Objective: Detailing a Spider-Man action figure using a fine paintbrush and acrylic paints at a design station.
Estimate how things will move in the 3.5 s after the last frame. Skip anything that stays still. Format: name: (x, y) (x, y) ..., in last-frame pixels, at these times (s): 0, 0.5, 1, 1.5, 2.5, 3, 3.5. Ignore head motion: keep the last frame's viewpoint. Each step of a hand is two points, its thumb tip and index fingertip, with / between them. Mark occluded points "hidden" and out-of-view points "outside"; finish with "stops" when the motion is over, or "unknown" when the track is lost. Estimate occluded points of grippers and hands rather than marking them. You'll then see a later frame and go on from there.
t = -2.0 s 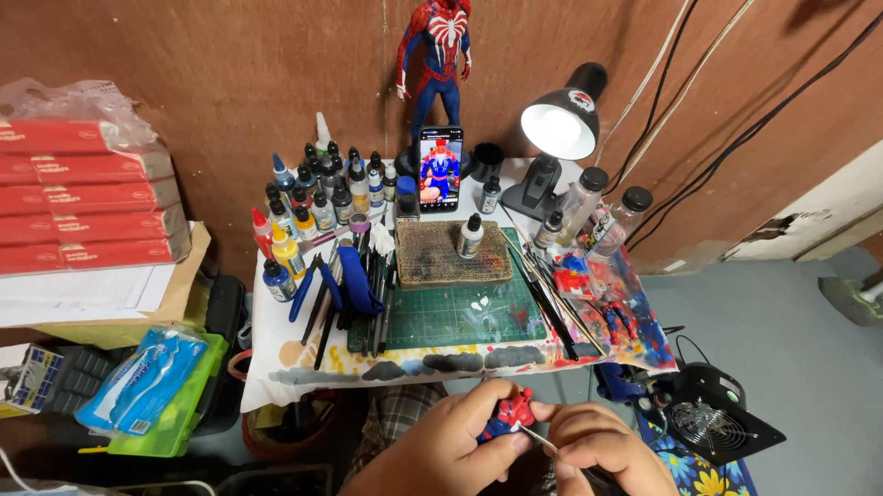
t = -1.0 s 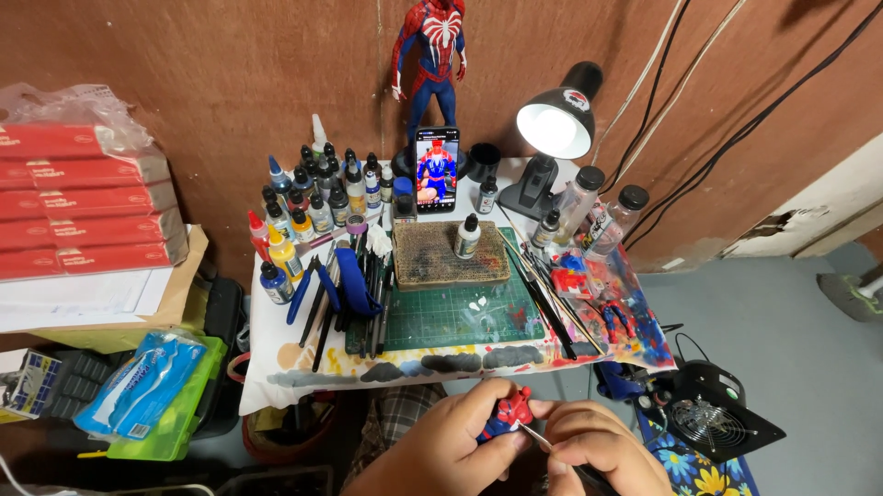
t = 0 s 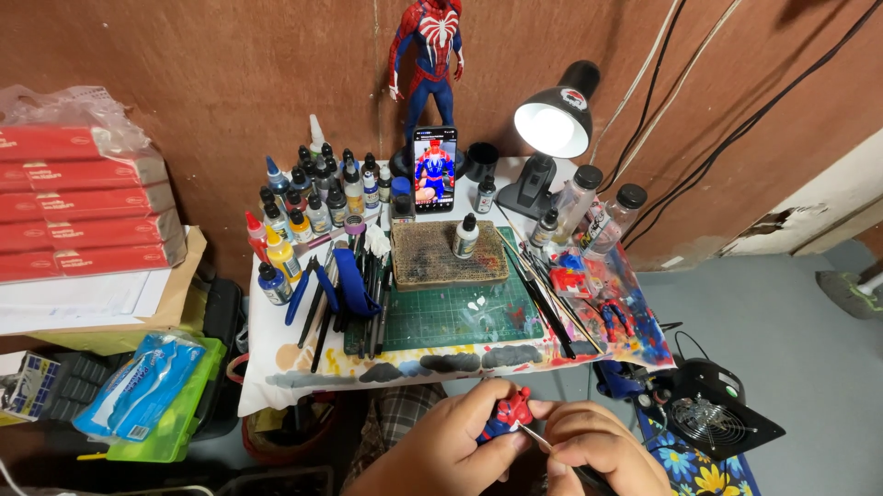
small red and blue Spider-Man figure: (509, 416) (509, 417) (510, 417) (510, 417) (504, 411) (434, 326) (438, 309)
fine black-handled paintbrush: (574, 467) (574, 468) (575, 468) (575, 468) (589, 458) (547, 325) (534, 328)
left hand: (516, 438)/(528, 413) (517, 439)/(525, 416) (517, 440)/(527, 421) (518, 442)/(526, 418) (518, 435)/(522, 418) (446, 332)/(450, 341) (445, 316)/(449, 318)
right hand: (556, 446)/(550, 455) (556, 441)/(549, 457) (557, 442)/(550, 455) (557, 446)/(550, 456) (568, 444)/(566, 448) (500, 315)/(495, 317) (492, 317)/(490, 315)

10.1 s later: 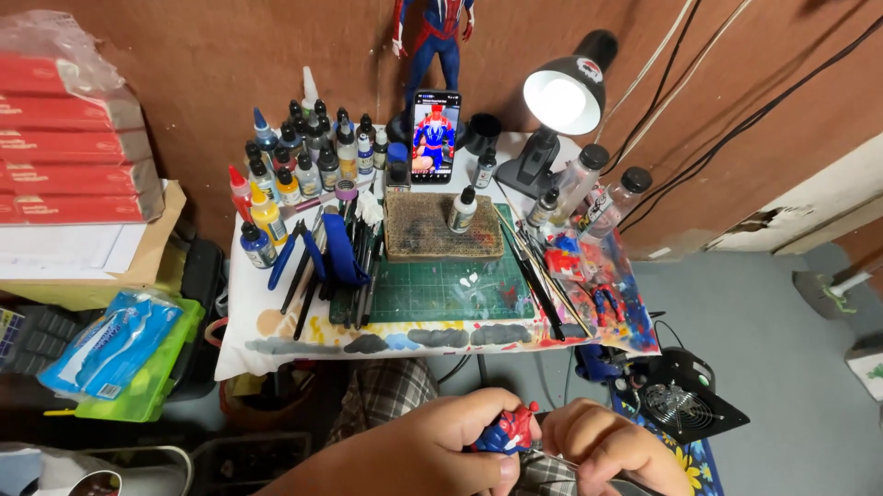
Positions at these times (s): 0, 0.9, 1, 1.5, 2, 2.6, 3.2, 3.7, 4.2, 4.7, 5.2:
small red and blue Spider-Man figure: (508, 433) (490, 437) stops
fine black-handled paintbrush: (602, 474) (576, 472) stops
left hand: (515, 467)/(508, 461) (478, 471)/(483, 473) (477, 467)/(486, 472) (481, 468)/(485, 471) stops
right hand: (587, 479)/(586, 479) (543, 462)/(548, 469) (546, 462)/(546, 469) (544, 461)/(544, 472) stops

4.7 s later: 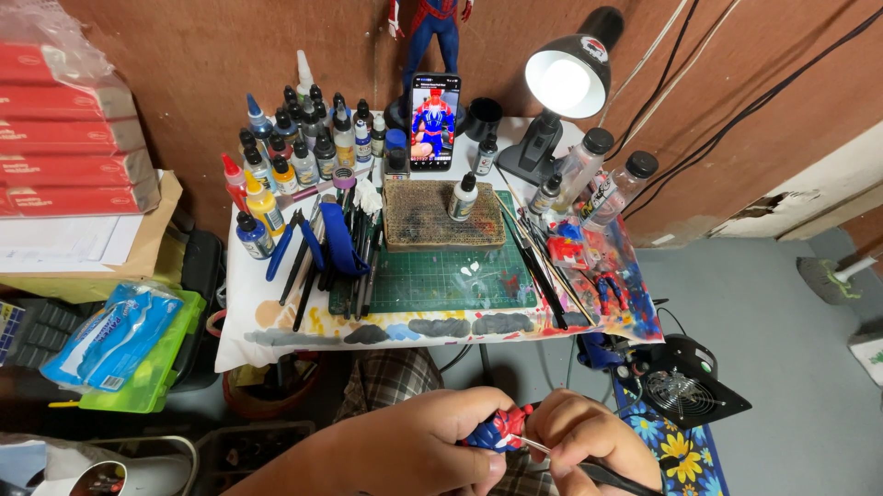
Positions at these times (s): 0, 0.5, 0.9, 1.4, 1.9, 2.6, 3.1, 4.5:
left hand: (490, 463)/(492, 466) (489, 461)/(494, 467) (489, 463)/(496, 464) (492, 464)/(497, 466) (492, 461)/(495, 466) (492, 460)/(498, 465) (488, 449)/(498, 444) (487, 453)/(499, 441)

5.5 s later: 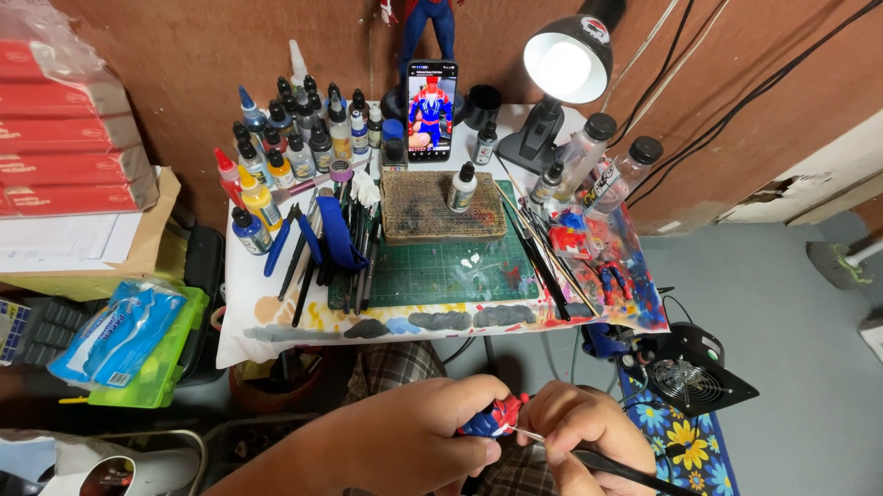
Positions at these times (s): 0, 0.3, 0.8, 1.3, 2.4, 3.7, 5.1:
small red and blue Spider-Man figure: (494, 419) (495, 419) (495, 418) (494, 401) (509, 384) (518, 385) (522, 389)
fine black-handled paintbrush: (600, 463) (601, 464) (605, 462) (608, 451) (567, 437) (572, 439) (575, 442)
left hand: (489, 445)/(490, 441) (487, 447)/(489, 440) (488, 447)/(495, 439) (507, 435)/(523, 421) (524, 407)/(536, 373) (533, 404)/(546, 374) (531, 402)/(540, 369)
right hand: (547, 439)/(547, 450) (548, 439)/(550, 450) (553, 440)/(554, 450) (570, 439)/(571, 425) (564, 444)/(572, 433) (569, 442)/(575, 435) (573, 440)/(574, 433)

